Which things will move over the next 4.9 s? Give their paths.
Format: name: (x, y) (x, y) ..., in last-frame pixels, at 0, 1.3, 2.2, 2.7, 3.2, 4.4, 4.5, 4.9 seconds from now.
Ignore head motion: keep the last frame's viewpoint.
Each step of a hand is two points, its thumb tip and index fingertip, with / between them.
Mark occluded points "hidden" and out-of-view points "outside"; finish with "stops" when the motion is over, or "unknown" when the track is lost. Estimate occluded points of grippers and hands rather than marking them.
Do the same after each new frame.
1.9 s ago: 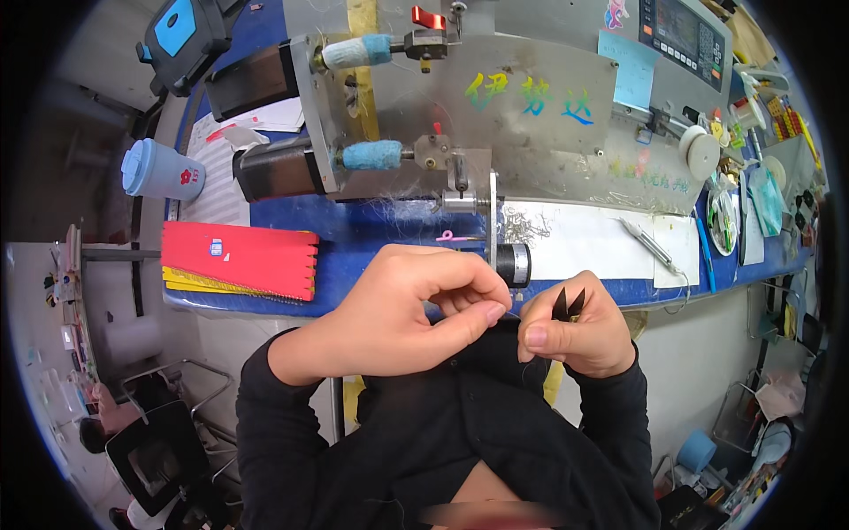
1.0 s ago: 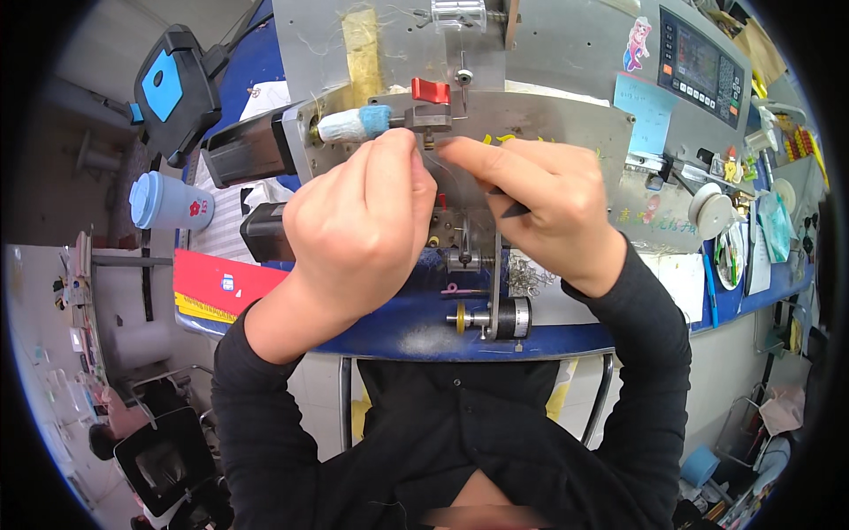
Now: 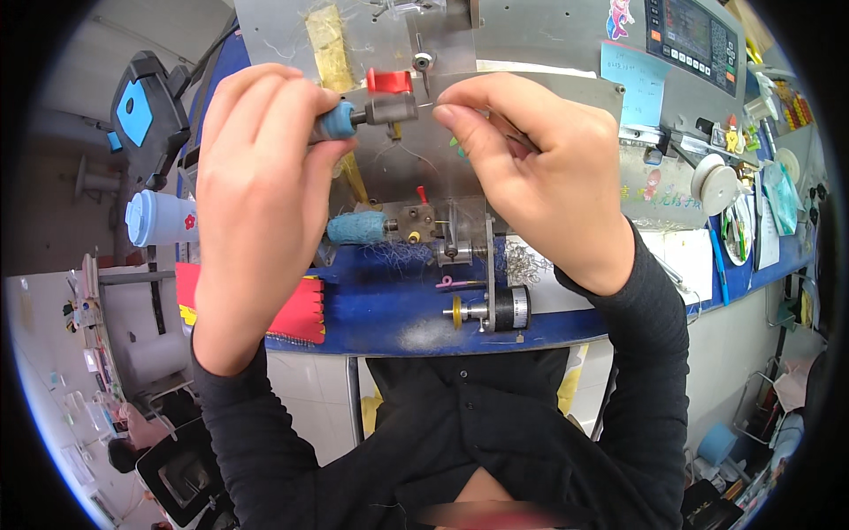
black thread snips: (515, 135) (769, 197) (560, 354) (501, 304) (559, 340) (549, 280) (547, 338) (639, 392)
left hand: (329, 137)/(328, 91) (322, 169)/(304, 123) (371, 224)/(355, 199) (388, 247)/(376, 243) (398, 231)/(388, 232) (341, 208)/(388, 214) (357, 250)/(406, 257) (497, 354)/(491, 360)
right hand: (448, 112)/(453, 99) (740, 169)/(729, 150) (529, 300)/(532, 276) (476, 253)/(460, 221) (533, 275)/(526, 256) (492, 268)/(499, 223) (492, 355)/(483, 285) (619, 374)/(622, 352)

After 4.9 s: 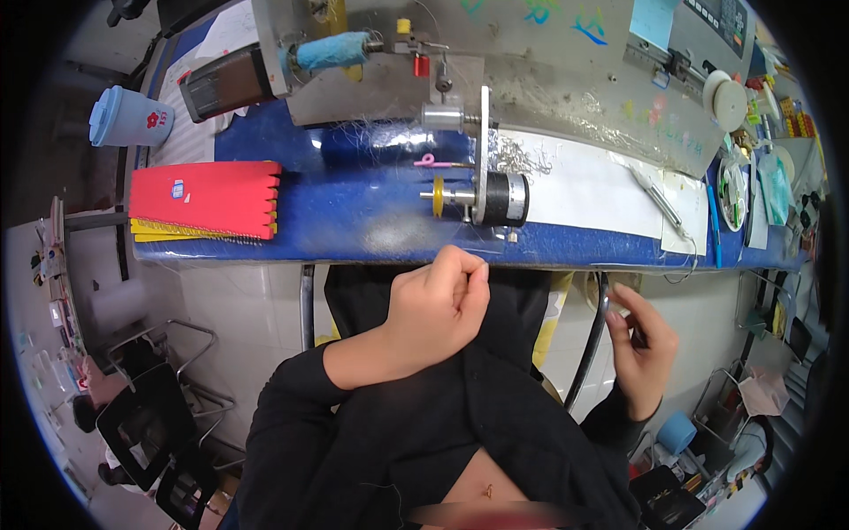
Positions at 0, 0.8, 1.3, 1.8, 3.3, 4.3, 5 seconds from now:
black thread snips: (637, 337) (585, 269) (517, 112) (518, 122) (557, 190) (554, 192) (552, 195)
spindle clamp with red lever and blue grip: (410, 46) (404, 56) (404, 70) (411, 69) (409, 49) stops
left hand: (481, 267)/(473, 273) (346, 95)/(340, 50) (349, 86)/(362, 33) (358, 78)/(362, 24) outside (408, 190)/(409, 185) (405, 191)/(409, 184)
right hand: (614, 314)/(619, 287) (542, 244)/(533, 229) (485, 70)/(469, 26) (470, 66)/(462, 39) (527, 155)/(530, 141) (521, 160)/(525, 146) (520, 165)/(523, 149)

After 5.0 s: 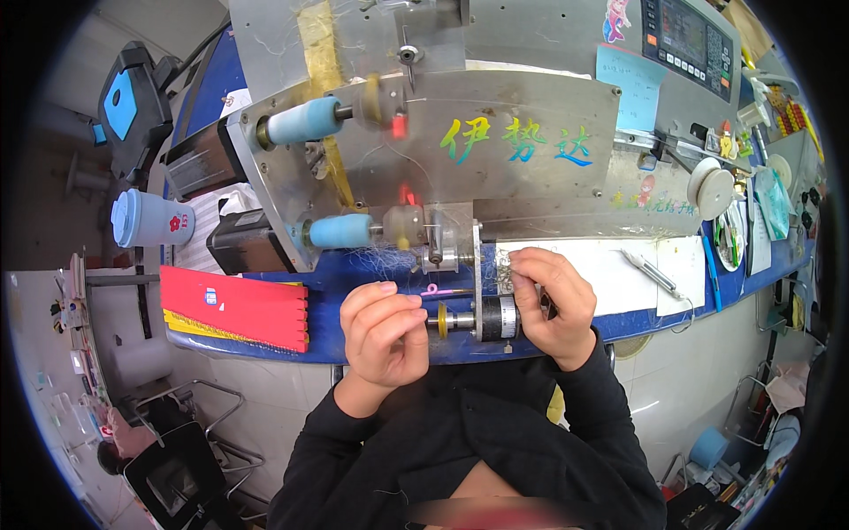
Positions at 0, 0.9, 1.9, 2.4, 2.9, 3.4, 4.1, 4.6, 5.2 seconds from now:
black thread snips: (545, 301) hidden (485, 167) (467, 156) (480, 186) (537, 283) (469, 268) (548, 296) (569, 293)
spindle clamp with red lever and blue grip: (405, 224) (405, 224) (405, 224) (405, 224) (405, 224) (405, 224) (417, 235) (414, 236) (424, 225)
left hand: (418, 311)/(420, 313) (418, 311)/(421, 309) (311, 141)/(327, 84) (306, 137)/(316, 93) (366, 109)/(390, 81) (328, 244)/(332, 205) (394, 211)/(406, 205) (368, 228)/(374, 205) (356, 243)/(350, 210)

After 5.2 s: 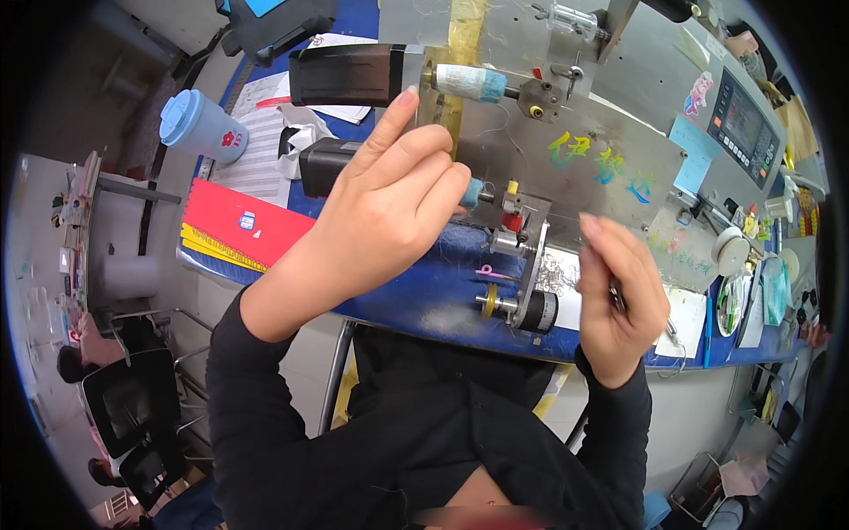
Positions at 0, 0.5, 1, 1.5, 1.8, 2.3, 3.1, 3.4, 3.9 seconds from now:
black thread snips: (617, 295) (563, 216) (582, 198) (666, 245) (669, 315) (666, 362) (601, 345) (600, 345) (608, 347)
white pen-shaped corded tool: (671, 331) (671, 331) (671, 331) (671, 331) (671, 331) (662, 329) (616, 283) stops
spindle clamp with red lever and blue grip: (513, 207) (510, 201) (496, 206) stops
thin fishing line with hook: hidden (531, 207) (562, 209) (611, 214) (569, 271) (529, 284) stops
left hand: (444, 205)/(456, 173) (520, 225)/(487, 243) (493, 221)/(472, 245) (594, 205)/(587, 184) (557, 267)/(540, 251) (508, 271)/(505, 273) (514, 277)/(510, 277) (515, 279)/(513, 278) (518, 280)/(517, 280)
right hand: (585, 251)/(588, 225) (542, 206)/(540, 204) (549, 176)/(546, 187) (609, 202)/(607, 199) (577, 313)/(587, 300) (650, 337)/(660, 316) (602, 312)/(604, 264) stops

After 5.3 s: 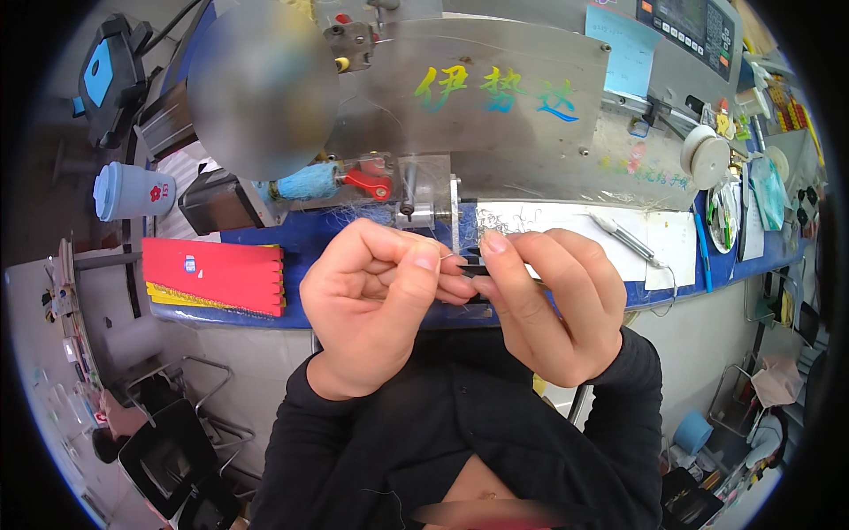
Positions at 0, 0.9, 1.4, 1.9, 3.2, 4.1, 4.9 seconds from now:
black thread snips: (511, 278) (509, 307) (544, 332) (583, 326) (640, 294) (451, 57) (449, 66)
spindle clamp with red lever and white-blue grip: (350, 48) (350, 48) (350, 48) (350, 48) (350, 48) (363, 63) (348, 51)
thin fishing line with hook: (451, 258) (452, 257) (463, 281) (467, 287) hidden hidden hidden
left hand: (423, 252)/(422, 256) (425, 249)/(417, 263) (455, 286)/(450, 262) (446, 281)/(449, 271) (313, 157)/(279, 120) (399, 77)/(339, 117) unknown
right hand: (497, 264)/(496, 236) (478, 291)/(482, 250) (479, 300)/(480, 275) (484, 309)/(513, 295) (567, 223)/(546, 194) (400, 48)/(404, 41) (401, 52)/(407, 49)

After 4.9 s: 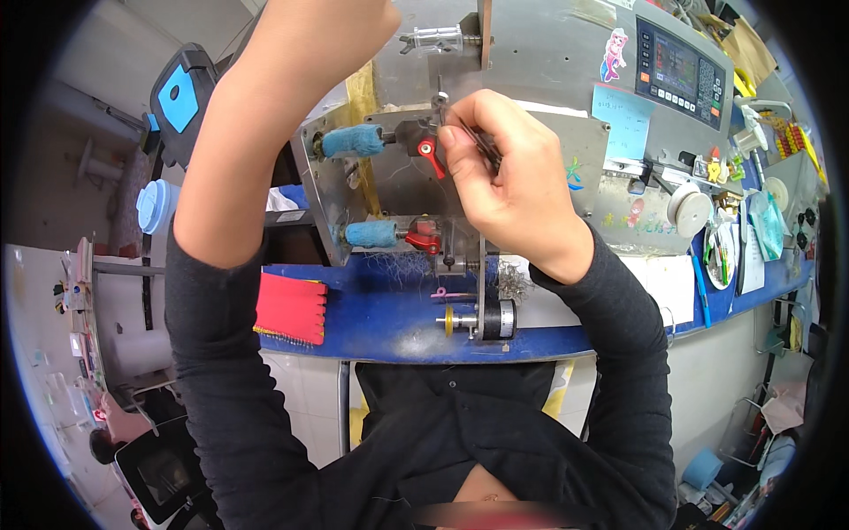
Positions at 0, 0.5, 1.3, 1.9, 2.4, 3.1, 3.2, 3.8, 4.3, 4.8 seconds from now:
black thread snips: (486, 148) (502, 374) (539, 344) (563, 321) (506, 304) (634, 324) (644, 326) (560, 401) (553, 405) hidden
white pen-shaped corded tool: (622, 284) (622, 284) (623, 283) (627, 286) (627, 286) (625, 287) (626, 300) (554, 354) (547, 358) (628, 292)
thin fishing line with hook: (442, 122) (456, 330) (486, 353) (479, 355) (447, 320) (483, 359) (483, 363) (473, 376) stops
left hand: outside (436, 344)/(441, 312) (470, 348)/(466, 349) (467, 353)/(459, 353) (457, 356)/(449, 356) (458, 349)/(457, 354) (461, 351)/(462, 358) (461, 370)/(458, 368) stops
right hand: (450, 134)/(455, 132) (487, 326)/(472, 332) (619, 287)/(627, 268) (514, 337)/(495, 303) (454, 316)/(459, 311) (628, 291)/(630, 271) (622, 311)/(627, 288) (544, 354)/(546, 334) (540, 360)/(538, 340) (625, 304)/(627, 279)

